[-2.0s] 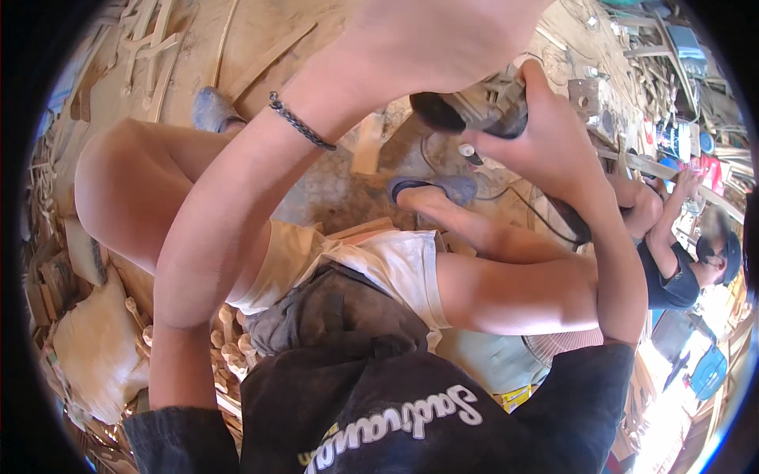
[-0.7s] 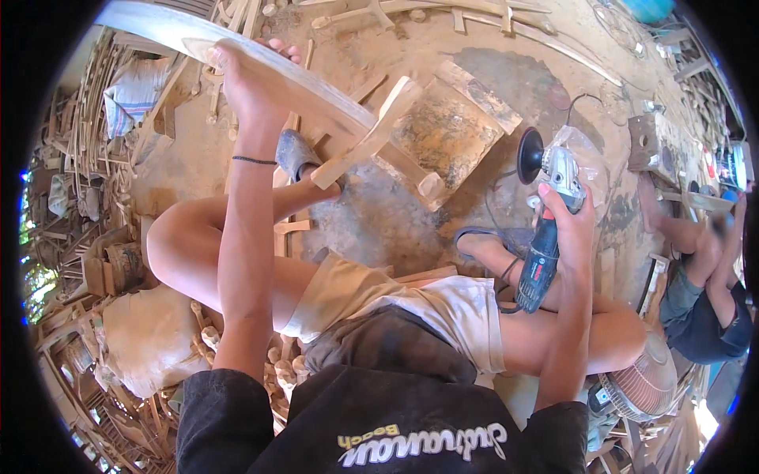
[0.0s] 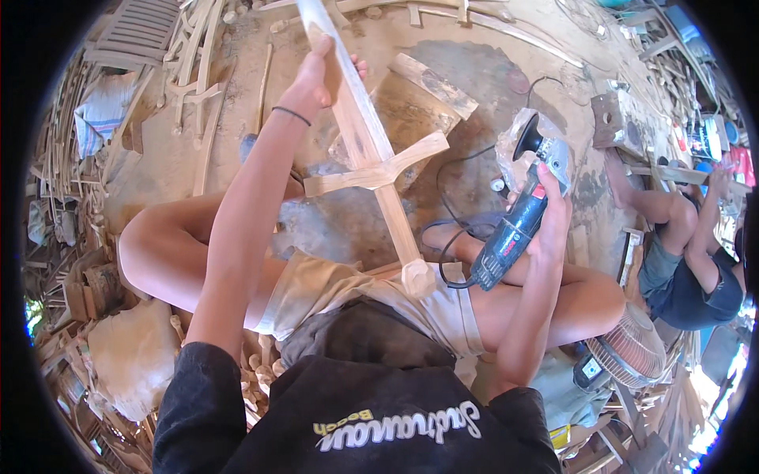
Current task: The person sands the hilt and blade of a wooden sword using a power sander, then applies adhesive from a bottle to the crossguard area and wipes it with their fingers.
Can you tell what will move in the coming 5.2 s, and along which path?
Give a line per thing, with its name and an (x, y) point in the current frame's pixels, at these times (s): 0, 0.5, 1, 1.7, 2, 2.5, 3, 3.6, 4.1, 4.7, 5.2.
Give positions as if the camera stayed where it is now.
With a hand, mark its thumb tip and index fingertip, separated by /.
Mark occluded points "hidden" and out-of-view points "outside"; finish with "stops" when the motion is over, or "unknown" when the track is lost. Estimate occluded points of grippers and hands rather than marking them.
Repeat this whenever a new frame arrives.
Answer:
wooden sword: (353, 107) (374, 114) (327, 102) (258, 127) (269, 129) (273, 135) (272, 107) (249, 121) (216, 151) (183, 173) (182, 171)
blue angle grinder sander: (525, 211) (529, 220) (524, 222) (494, 203) (455, 206) (453, 208) (462, 207) (471, 208) (487, 206) (493, 206) (494, 205)
left hand: (327, 35)/(351, 57) (381, 50)/(393, 72) (322, 28)/(316, 36) (193, 100)/(192, 97) (196, 96)/(193, 96) (195, 104)/(188, 107) (214, 68)/(202, 66) (203, 90)/(173, 117) (174, 139)/(180, 138) (162, 144)/(183, 147) (162, 149)/(182, 150)
right hand: (542, 164)/(534, 167) (552, 174)/(537, 177) (542, 172)/(538, 171) (482, 165)/(518, 158) (429, 180)/(466, 160) (426, 186)/(462, 166) (438, 178)/(477, 161) (456, 176)/(493, 166) (476, 172)/(512, 167) (484, 175)/(513, 166) (484, 175)/(511, 165)

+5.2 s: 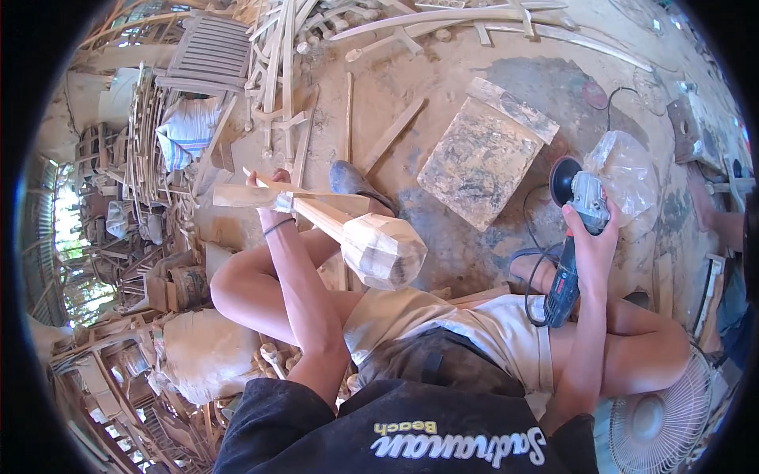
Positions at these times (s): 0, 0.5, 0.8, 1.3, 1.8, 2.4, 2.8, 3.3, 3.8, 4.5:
wooden sword: (273, 193) (347, 185) (352, 182) (350, 186) (374, 176) (321, 186) (320, 189) (321, 192) (320, 196) (305, 207)
blue angle grinder sander: (578, 237) (563, 235) (547, 233) (559, 237) (572, 234) (503, 225) (490, 230) (517, 231) (453, 255) (549, 235)
left hand: (251, 173)/(272, 174) (323, 172)/(330, 171) (325, 173)/(331, 176) (333, 172)/(332, 178) (456, 181)/(454, 155) (368, 202)/(375, 177) (371, 202)/(380, 181) (393, 221)/(378, 199) (397, 217)/(394, 199) (387, 233)/(379, 224)
right hand: (567, 206)/(595, 192) (548, 210)/(586, 196) (526, 214)/(561, 196) (542, 209)/(573, 200) (564, 195)/(589, 192) (475, 237)/(515, 191) (460, 243)/(498, 194) (485, 237)/(524, 195) (443, 279)/(476, 220) (524, 220)/(557, 189)

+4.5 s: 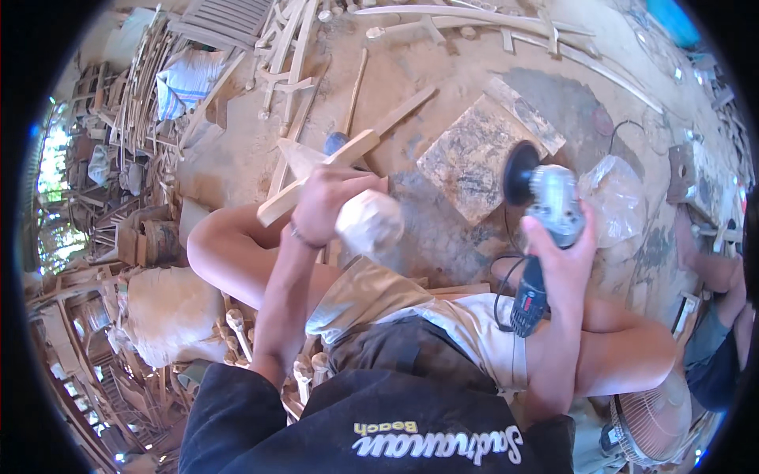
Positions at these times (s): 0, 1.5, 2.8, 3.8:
wooden sword: (308, 164) (231, 132) (137, 133) (432, 218)
blue angle grinder sander: (546, 237) (573, 256) (578, 246) (574, 254)
left hand: (389, 206)/(381, 195) (95, 241)/(93, 153) (80, 288)/(106, 111) (430, 200)/(416, 180)
right hand: (525, 217)/(560, 195) (583, 207)/(593, 200) (585, 204)/(595, 202) (589, 207)/(593, 208)

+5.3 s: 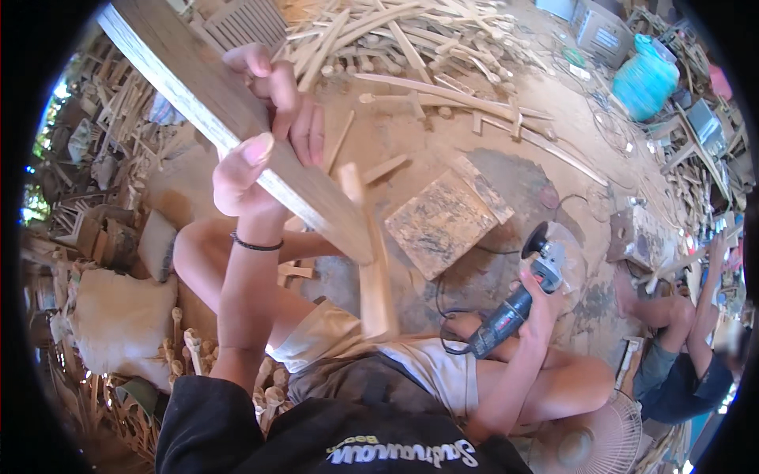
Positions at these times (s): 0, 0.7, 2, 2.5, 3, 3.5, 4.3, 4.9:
wooden sword: (279, 172) (298, 185) (325, 66) (422, 199) (439, 216) (439, 221) (438, 227) (435, 228)
blue angle grinder sander: (522, 302) (528, 291) (615, 176) (524, 208) stops
left hand: (263, 145)/(270, 61) (242, 143)/(313, 81) (368, 2)/(363, 27) (394, 200)/(379, 211) (397, 231)/(377, 225) (396, 237)/(375, 234) (406, 246)/(387, 246) (405, 248)/(387, 249)
right hand: (524, 269)/(539, 267) (548, 266)/(534, 263) (631, 156)/(605, 154) (534, 197)/(512, 201) (529, 255)/(532, 265) (544, 286)/(550, 288) (504, 220)/(507, 215) (485, 231)/(485, 204)

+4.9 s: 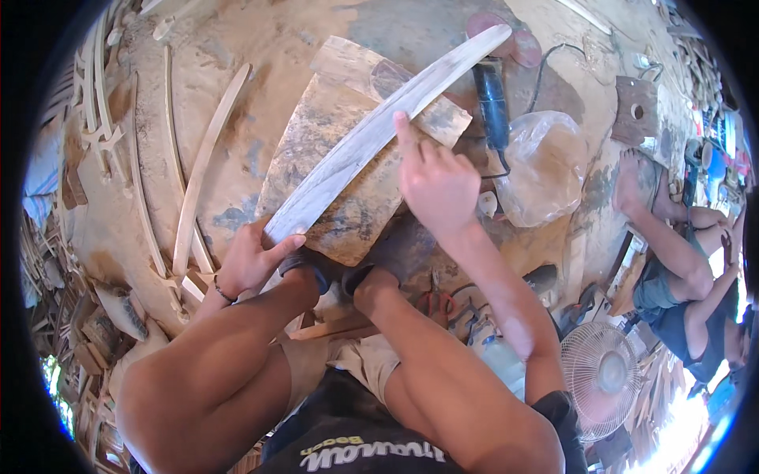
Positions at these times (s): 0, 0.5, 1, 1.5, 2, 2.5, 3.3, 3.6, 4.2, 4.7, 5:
small white glue bottle: (487, 204) (487, 204) (487, 204) (453, 191) (427, 164) (425, 162) (468, 168) (451, 162) (445, 155) stops
left hand: (301, 239)/(284, 233) (300, 238)/(283, 235) (293, 245)/(283, 233) (297, 249)/(279, 250) (300, 249)/(280, 247) (300, 248)/(278, 249) (299, 248)/(279, 249) (291, 249)/(277, 253) (294, 241)/(275, 248) (298, 249)/(285, 237) (300, 249)/(283, 245)
right hand: (422, 154)/(410, 107) (400, 189)/(384, 145) (474, 210)/(485, 219) (441, 193)/(455, 180) (416, 169)/(431, 164) (415, 165)/(431, 160) (459, 174)/(468, 160) (445, 163)/(450, 153) (504, 158)/(505, 163) (511, 160)/(514, 162) (497, 151)/(499, 146)

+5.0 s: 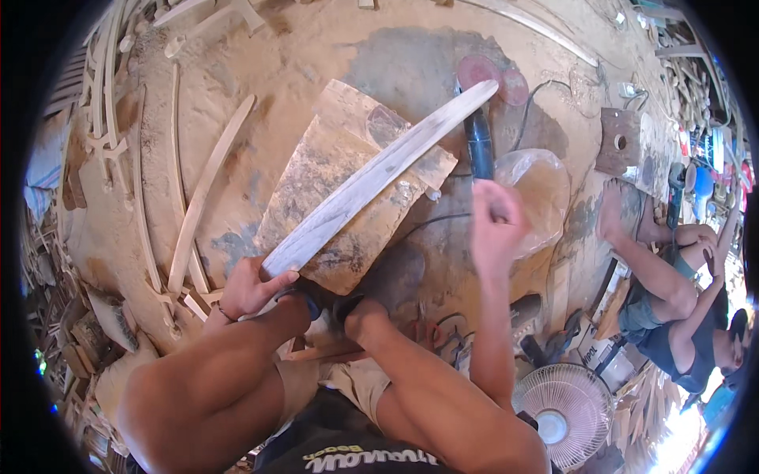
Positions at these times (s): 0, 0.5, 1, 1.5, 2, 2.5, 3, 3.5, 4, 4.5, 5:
right hand: (481, 190)/(482, 185) (408, 194)/(405, 163) (416, 203)/(407, 156) (422, 204)/(404, 158) (528, 209)/(529, 208) (508, 193)/(513, 199) (368, 218)/(368, 209) (350, 241)/(351, 204) (343, 247)/(352, 205) (448, 216)/(470, 199) (423, 191)/(446, 173)

